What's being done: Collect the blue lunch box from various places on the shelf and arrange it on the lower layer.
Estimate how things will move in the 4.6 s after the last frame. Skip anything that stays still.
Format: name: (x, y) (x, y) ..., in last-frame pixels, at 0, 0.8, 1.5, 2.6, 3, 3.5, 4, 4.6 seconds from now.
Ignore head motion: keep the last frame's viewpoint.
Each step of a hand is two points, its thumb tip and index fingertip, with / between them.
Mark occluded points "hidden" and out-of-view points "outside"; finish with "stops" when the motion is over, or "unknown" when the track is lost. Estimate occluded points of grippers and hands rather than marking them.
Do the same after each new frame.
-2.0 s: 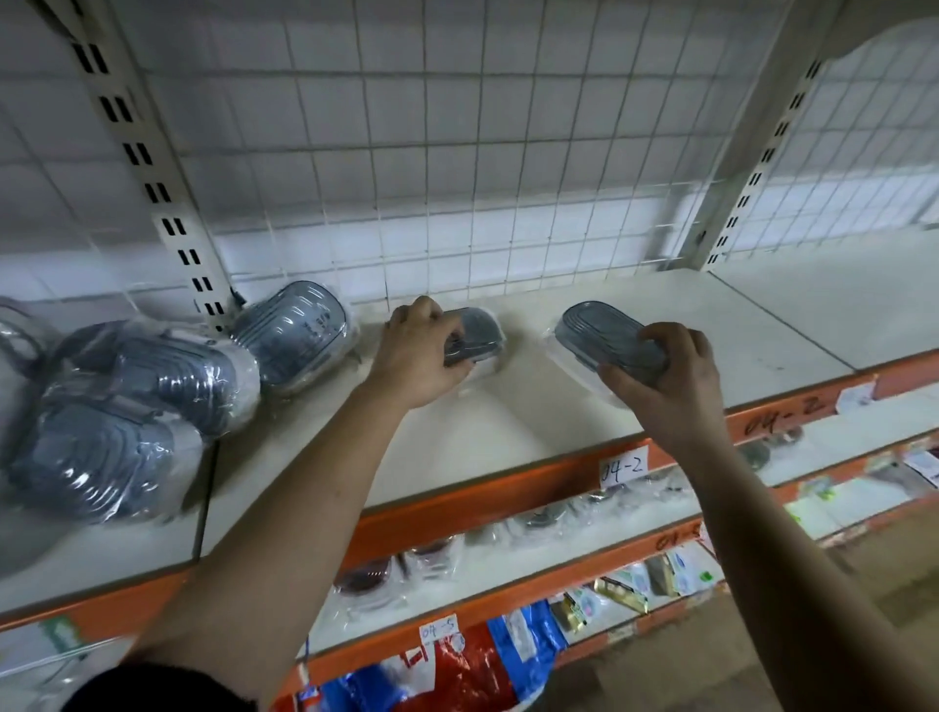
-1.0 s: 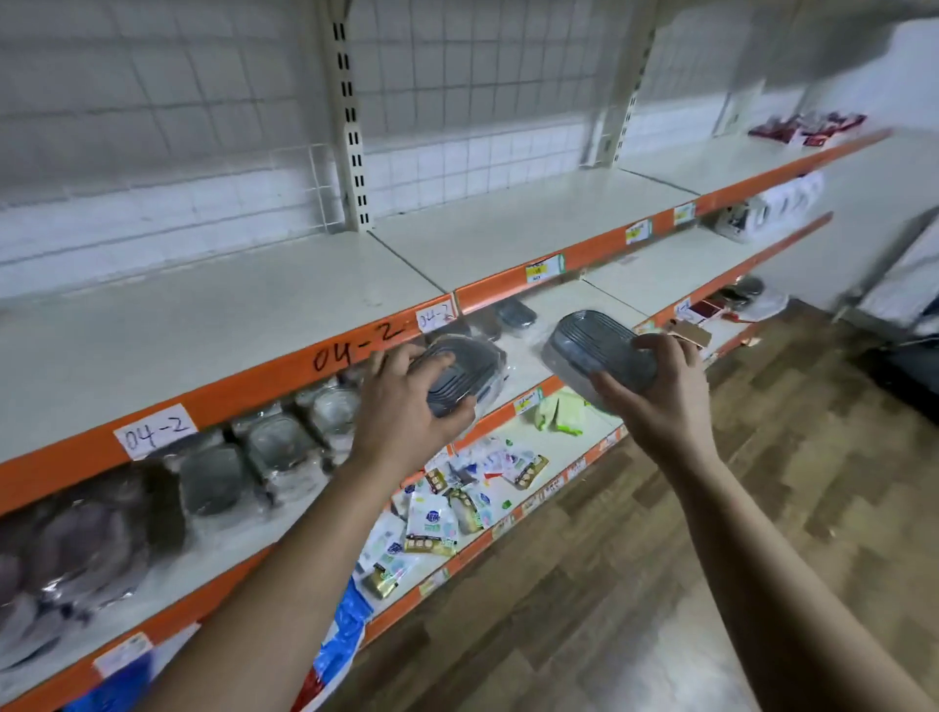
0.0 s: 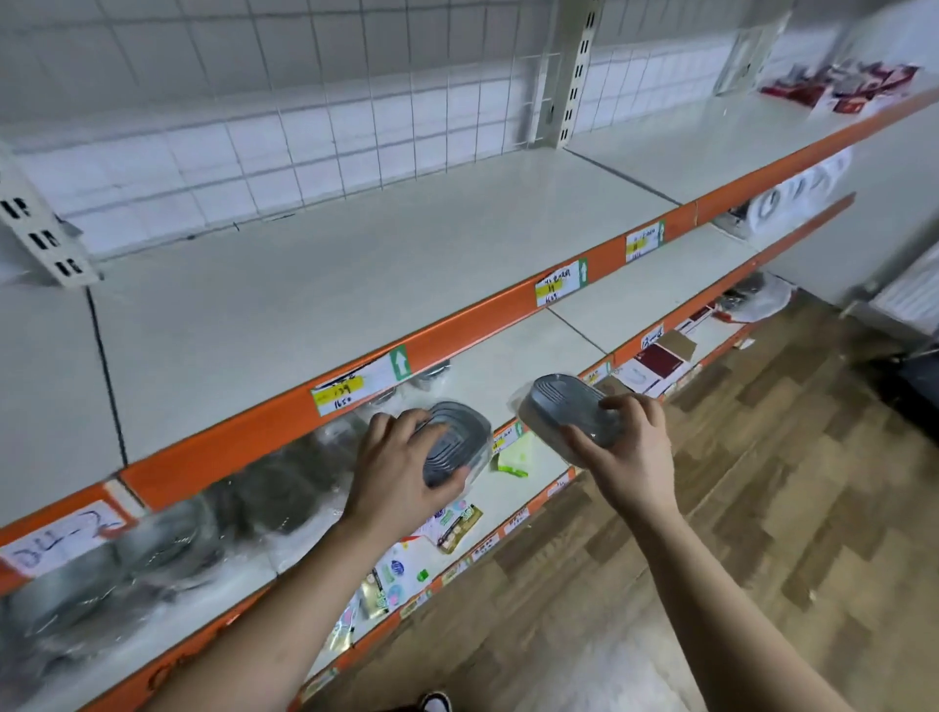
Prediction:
blue lunch box in plastic wrap: (453, 443) (508, 433) (470, 424) (460, 387) (460, 392) (460, 392) (460, 392) hidden
blue lunch box in plastic wrap: (568, 414) (548, 374) (461, 329) (465, 334) (465, 334) (465, 334) hidden hidden
left hand: (460, 464)/(440, 434) (529, 434)/(495, 430) (492, 427)/(459, 425) (486, 390)/(455, 393) (477, 430)/(462, 441) (342, 580)/(329, 587) unknown
right hand: (568, 429)/(600, 403) (553, 378)/(553, 372) (455, 334)/(465, 326) (521, 383)/(513, 372) (519, 404)/(506, 396) (400, 497)/(385, 484) outside unknown

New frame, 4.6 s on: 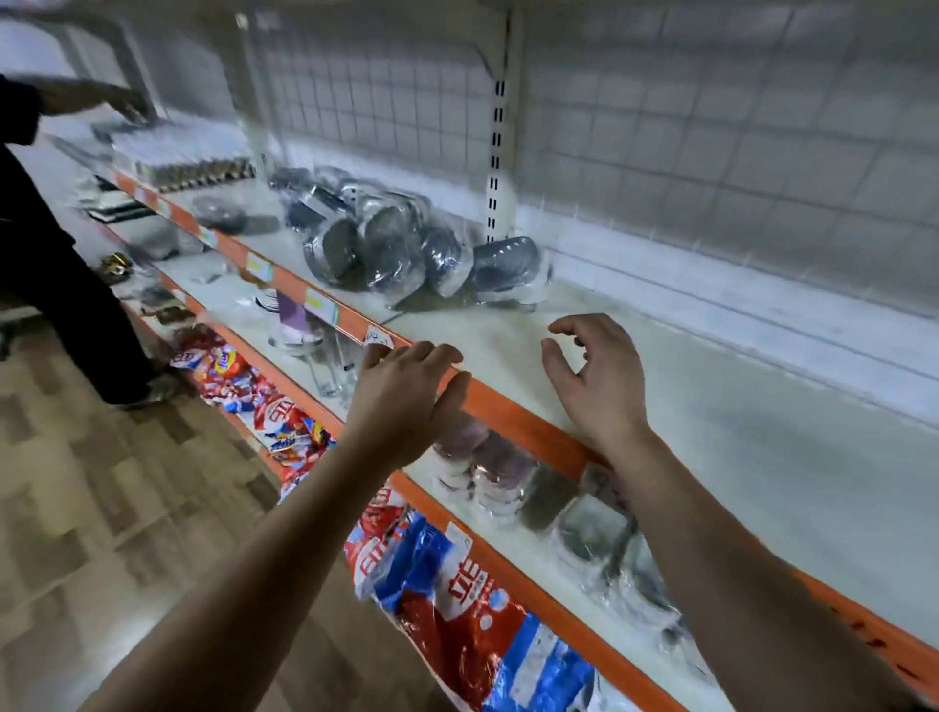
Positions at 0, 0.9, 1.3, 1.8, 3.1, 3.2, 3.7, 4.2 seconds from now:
blue lunch box in plastic wrap: (508, 270) (495, 267) (533, 290) (600, 344) (660, 394) (686, 424) hidden hidden
blue lunch box in plastic wrap: (446, 260) (446, 260) (446, 260) (531, 279) (575, 343) (595, 362) outside outside
left hand: (465, 372)/(455, 365) (419, 262)/(426, 265) (460, 261)/(471, 256) (523, 277)/(524, 267) (562, 346)/(571, 317) (583, 361)/(593, 337) outside unknown
right hand: (549, 341)/(550, 333) (498, 295)/(499, 253) (520, 319)/(546, 280) (579, 355)/(622, 347) (636, 393)/(691, 398) (669, 420)/(714, 429) unknown

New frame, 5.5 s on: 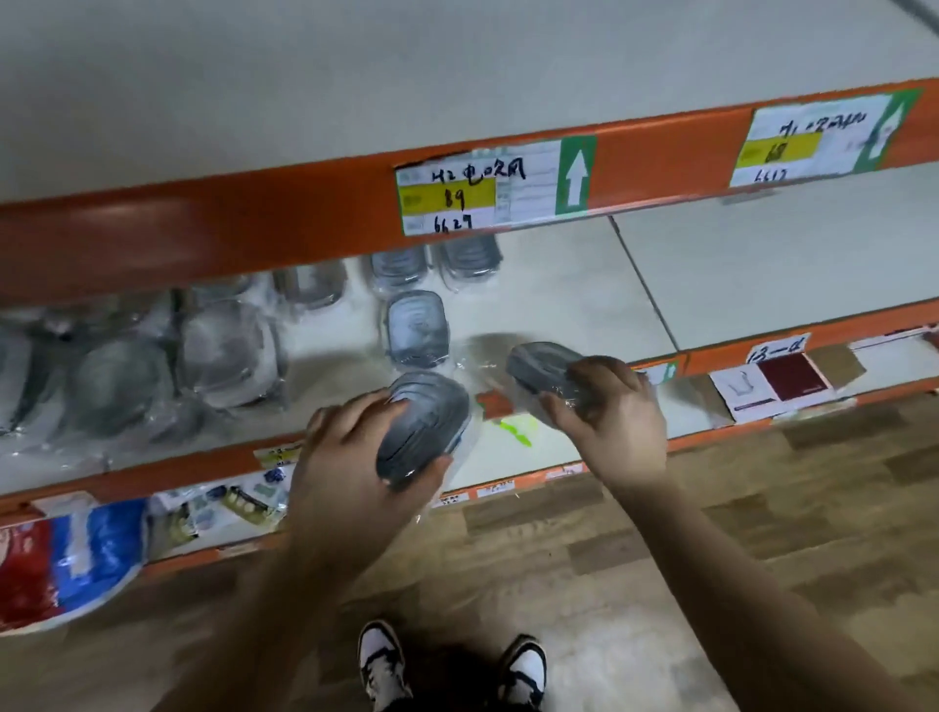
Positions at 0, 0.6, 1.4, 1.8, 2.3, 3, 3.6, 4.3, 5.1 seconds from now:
blue lunch box in plastic wrap: (546, 379) (480, 305) (487, 316) stops
blue lunch box in plastic wrap: (424, 426) (401, 350) (407, 227) (393, 254) stops
left hand: (438, 456)/(399, 413) (420, 370)/(381, 341) (421, 217)/(373, 213) (424, 304)/(412, 292) (218, 499)/(225, 473) unknown
right hand: (549, 393)/(568, 376) (473, 319)/(484, 314) (534, 353)/(539, 330) (533, 366)/(538, 339) (381, 463)/(385, 429) unknown

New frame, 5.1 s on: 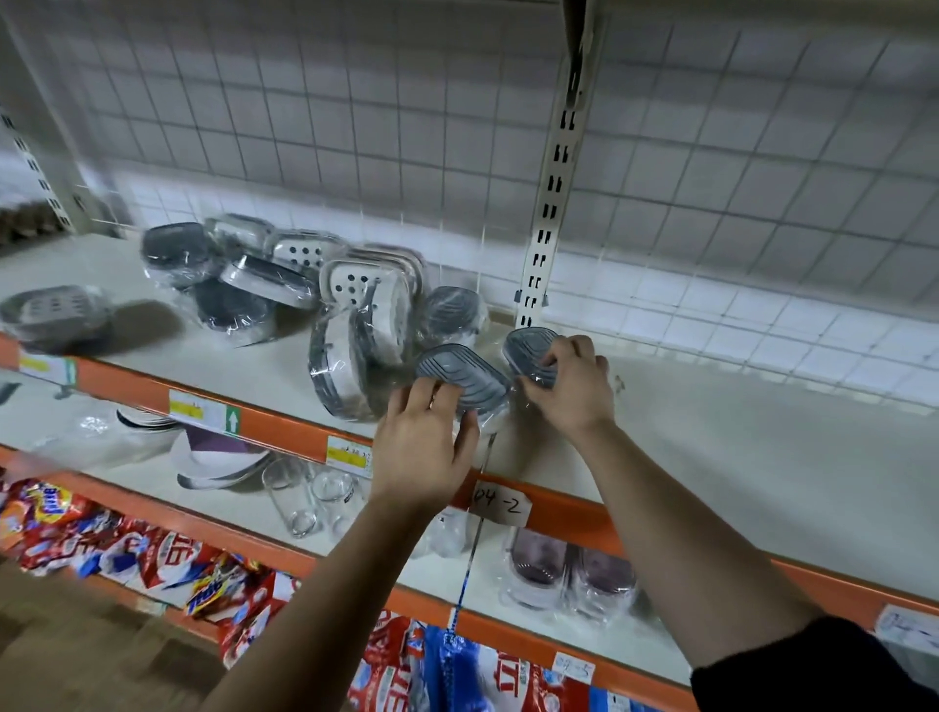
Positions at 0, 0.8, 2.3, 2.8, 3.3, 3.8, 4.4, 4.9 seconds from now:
blue lunch box in plastic wrap: (533, 357) (737, 430) hidden outside outside outside outside outside
blue lunch box in plastic wrap: (464, 382) (568, 397) outside outside outside outside outside outside
left hand: (467, 411)/(452, 399) (602, 430)/(560, 371) outside outside outside outside outside outside
right hand: (520, 379)/(545, 361) (725, 449)/(750, 434) unknown

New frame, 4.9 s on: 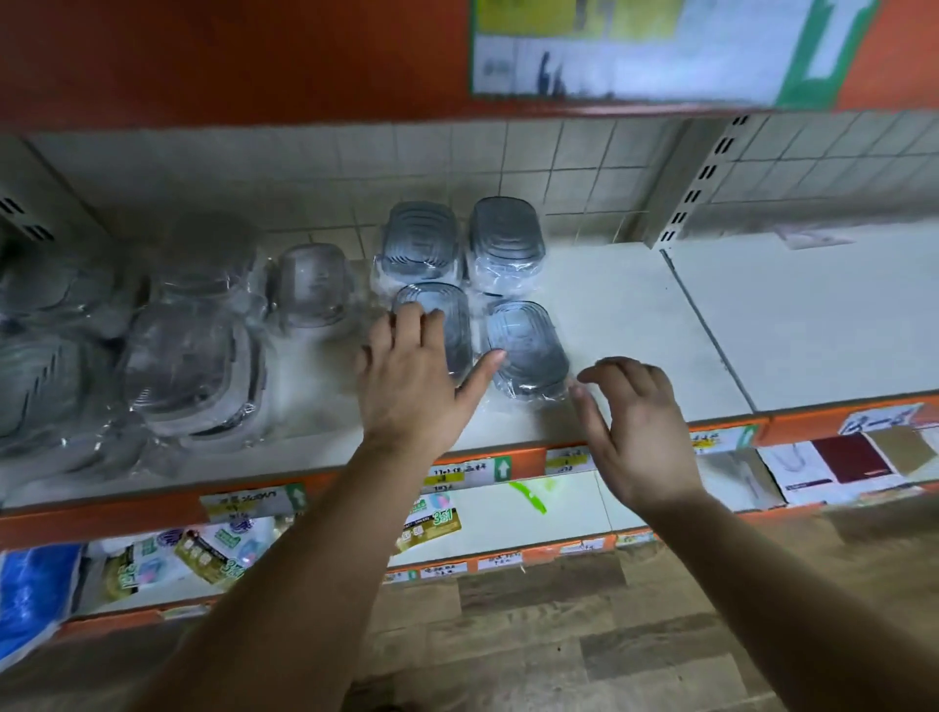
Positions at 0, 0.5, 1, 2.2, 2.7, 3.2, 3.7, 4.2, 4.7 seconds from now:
left hand: (495, 347)/(434, 325) (275, 542)/(253, 516) unknown
right hand: (585, 387)/(584, 383) (570, 521)/(564, 482) unknown

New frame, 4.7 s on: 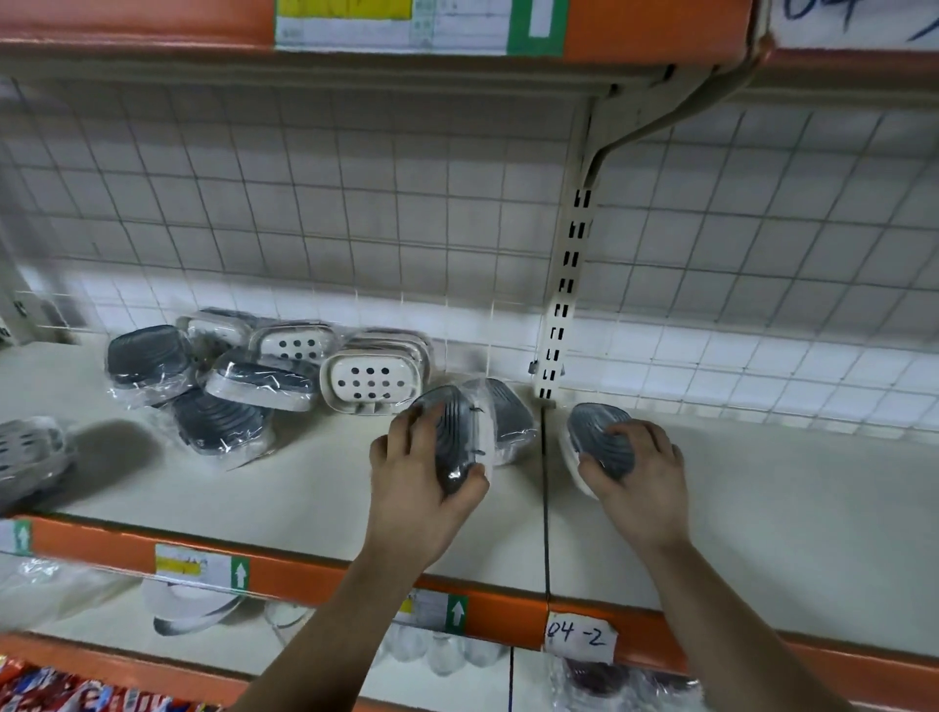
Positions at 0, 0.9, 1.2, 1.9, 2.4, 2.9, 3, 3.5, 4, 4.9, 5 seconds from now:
blue lunch box in plastic wrap: (599, 443) outside hidden hidden outside outside outside outside outside stops
blue lunch box in plastic wrap: (456, 436) outside outside outside outside outside outside outside outside outside outside
left hand: (480, 468)/(444, 402) outside outside outside outside outside outside outside outside outside outside
right hand: (583, 459)/(605, 434) outside unknown

